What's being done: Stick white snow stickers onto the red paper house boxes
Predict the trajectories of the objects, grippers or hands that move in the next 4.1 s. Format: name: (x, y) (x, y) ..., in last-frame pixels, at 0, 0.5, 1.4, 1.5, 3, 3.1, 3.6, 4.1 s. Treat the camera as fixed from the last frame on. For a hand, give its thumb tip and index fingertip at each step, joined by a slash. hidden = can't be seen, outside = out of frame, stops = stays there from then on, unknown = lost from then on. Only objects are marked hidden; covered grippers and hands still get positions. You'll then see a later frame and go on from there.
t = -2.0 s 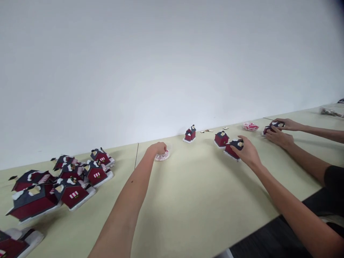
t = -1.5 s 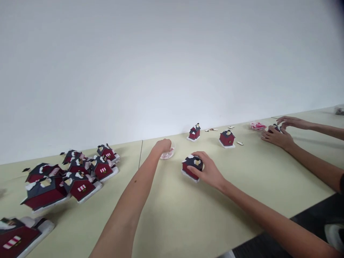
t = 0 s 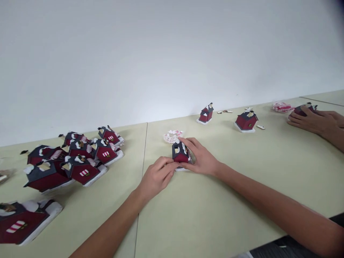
left hand: (173, 169)/(181, 166) (172, 166)/(177, 163) (174, 161)/(174, 161) (174, 161)/(174, 161) (175, 160)/(172, 151) stops

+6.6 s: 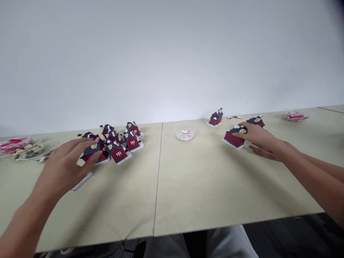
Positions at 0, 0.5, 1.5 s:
red paper house box: (229, 139) (207, 144) (207, 141)
left hand: (100, 154)/(100, 142) (171, 131)/(172, 130) (191, 134)/(189, 132)

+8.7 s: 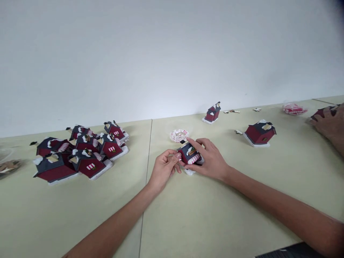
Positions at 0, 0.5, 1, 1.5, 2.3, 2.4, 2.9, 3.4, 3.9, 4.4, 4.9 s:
red paper house box: (191, 156) (191, 157) (191, 157) (191, 158) (191, 157) (190, 157) (187, 154) (185, 159) (177, 178) (63, 209) (21, 209)
red paper house box: (260, 134) (260, 134) (260, 134) (260, 134) (260, 134) (260, 134) (260, 134) (260, 134) (260, 134) (260, 134) (241, 145)
red and white striped sticker: (179, 156) (180, 158) (181, 161) hidden hidden hidden (186, 159) (185, 165) (182, 182) (64, 214) (19, 212)
left hand: (182, 154)/(180, 156) (181, 155)/(178, 157) (183, 156)/(179, 159) (183, 156)/(180, 159) (186, 160)/(179, 161) (186, 160)/(179, 162) (186, 160)/(179, 163) (184, 166)/(181, 143) (184, 182)/(186, 160) (63, 209)/(61, 188) (21, 196)/(18, 173)
right hand: (186, 167)/(187, 139) (185, 169)/(187, 141) (185, 168)/(188, 139) (186, 169)/(190, 138) (187, 167)/(188, 141) (189, 165)/(190, 140) (192, 163)/(192, 142) (193, 162)/(188, 146) (193, 171)/(185, 159) (267, 124)/(287, 113) (244, 147)/(247, 136)

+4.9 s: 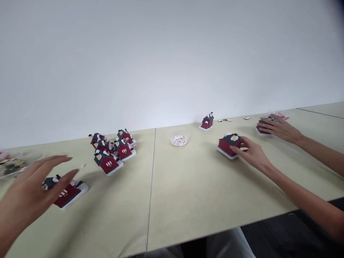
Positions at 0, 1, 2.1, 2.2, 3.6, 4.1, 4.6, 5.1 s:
red paper house box: (230, 145) (181, 156) (181, 155) (181, 154) (183, 158) stops
white snow sticker: (228, 136) (227, 135) (188, 140) (184, 140) (184, 150) stops
left hand: (75, 173)/(75, 158) (183, 137)/(181, 136) (174, 143)/(174, 144) stops
right hand: (231, 146)/(234, 138) (230, 138)/(230, 138) (191, 139)/(187, 139) (188, 141)/(184, 140) (189, 146)/(185, 148) (188, 149)/(183, 147) (189, 152)/(184, 149) (188, 155)/(185, 155)

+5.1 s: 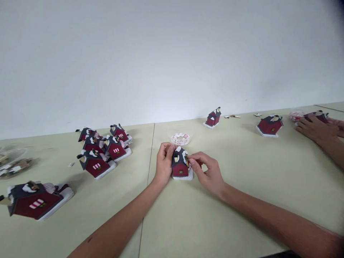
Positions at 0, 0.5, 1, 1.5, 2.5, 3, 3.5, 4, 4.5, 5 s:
red and white striped sticker: hidden hidden hidden hidden (169, 165) (178, 171) (177, 170) stops
left hand: (174, 146)/(174, 149) (175, 146)/(174, 149) (175, 146)/(175, 149) (175, 147)/(174, 149) (170, 167)/(173, 165) (177, 175)/(180, 173) (177, 175)/(180, 175) (177, 172)/(177, 171) (177, 173)/(180, 172) (177, 172)/(180, 167)
right hand: (191, 162)/(187, 161) (188, 163)/(187, 155) (188, 161)/(186, 153) (189, 159)/(185, 154) (187, 171)/(185, 151) (185, 174)/(186, 152) (183, 173)/(186, 151) stops

